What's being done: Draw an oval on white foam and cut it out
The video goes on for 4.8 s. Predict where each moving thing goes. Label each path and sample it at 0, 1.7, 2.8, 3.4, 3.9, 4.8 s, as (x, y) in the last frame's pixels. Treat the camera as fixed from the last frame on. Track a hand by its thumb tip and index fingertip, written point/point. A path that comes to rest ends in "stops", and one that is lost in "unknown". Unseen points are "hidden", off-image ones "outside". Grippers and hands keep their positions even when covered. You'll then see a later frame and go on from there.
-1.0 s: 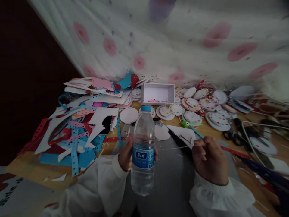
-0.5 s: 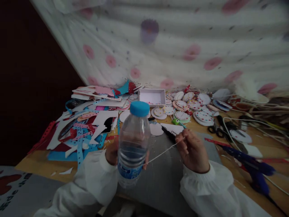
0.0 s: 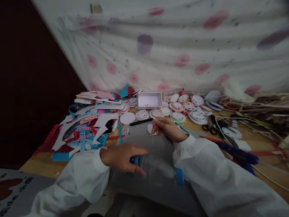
right hand: (153, 120)/(154, 127) (148, 159)/(138, 146) (154, 145)/(157, 156) (157, 143)/(162, 155) (156, 144)/(158, 156) (158, 146)/(158, 157)

